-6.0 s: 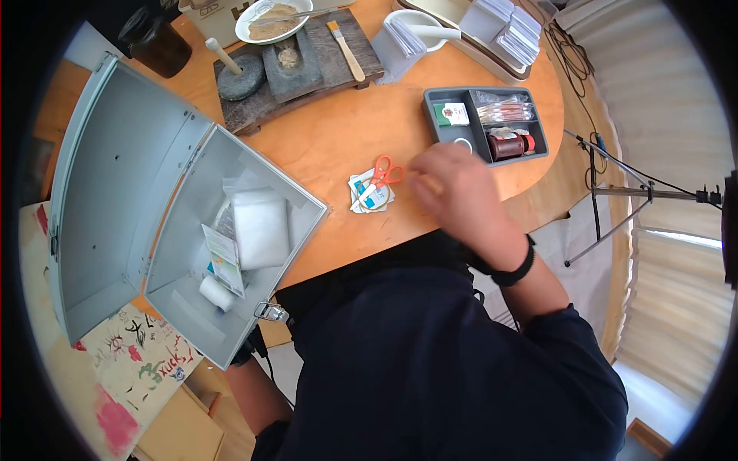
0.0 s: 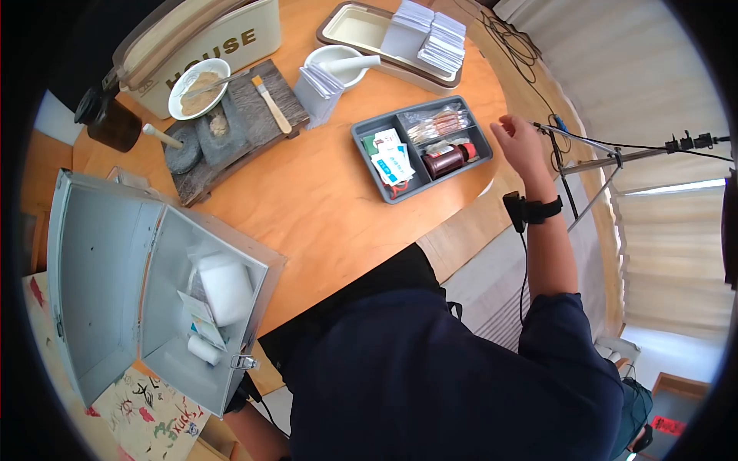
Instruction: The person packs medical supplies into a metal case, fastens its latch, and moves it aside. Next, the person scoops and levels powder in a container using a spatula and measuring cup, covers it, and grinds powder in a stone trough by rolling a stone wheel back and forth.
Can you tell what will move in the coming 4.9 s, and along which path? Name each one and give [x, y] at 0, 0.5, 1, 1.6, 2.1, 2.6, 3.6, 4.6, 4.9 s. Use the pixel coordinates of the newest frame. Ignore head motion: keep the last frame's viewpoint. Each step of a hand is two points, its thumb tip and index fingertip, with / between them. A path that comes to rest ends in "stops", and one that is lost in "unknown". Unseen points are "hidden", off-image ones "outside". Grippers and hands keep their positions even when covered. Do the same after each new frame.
silver metal first-aid case: [173, 294] [173, 294] [173, 294] [173, 294] [173, 294] [173, 294] [165, 347] [192, 311] [189, 308]
gray compartment tray: [421, 148] [420, 150] [409, 148] [212, 282] [202, 314] [202, 312] [187, 371] hidden hidden
right hand: [492, 127]/[498, 126] [474, 135]/[475, 140] [479, 119]/[472, 123] [214, 226]/[226, 218] [209, 255]/[230, 246] [227, 241]/[201, 213] [206, 283]/[153, 210] [265, 354]/[262, 348] [267, 349]/[261, 345]

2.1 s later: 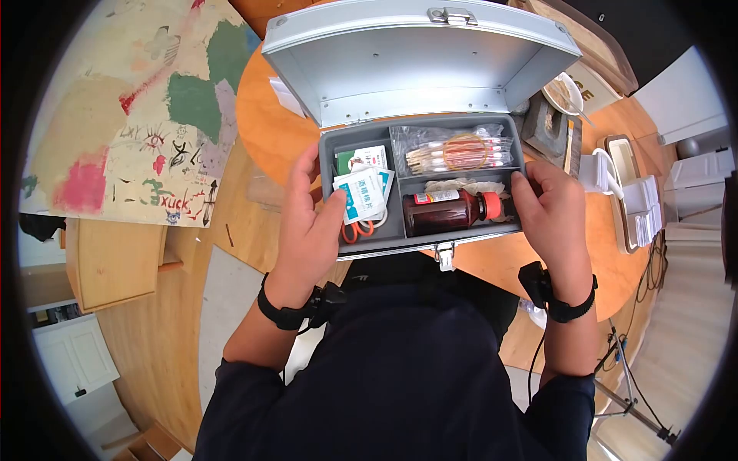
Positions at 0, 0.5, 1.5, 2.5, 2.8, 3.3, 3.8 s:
silver metal first-aid case: [417, 133] [417, 133] [455, 171] [439, 176] [439, 172] [432, 175] [434, 177]
gray compartment tray: [422, 184] [422, 184] [468, 205] hidden hidden hidden hidden
left hand: [339, 191]/[326, 146] [343, 199]/[327, 149] [227, 210]/[239, 137] [376, 257]/[373, 229] [376, 251]/[374, 218] [364, 256]/[375, 232] [365, 255]/[376, 231]
right hand: [517, 177]/[528, 189] [517, 183]/[535, 156] [583, 204]/[592, 149] [451, 260]/[448, 254] [456, 258]/[457, 252] [454, 281]/[450, 270] [446, 268]/[452, 266]

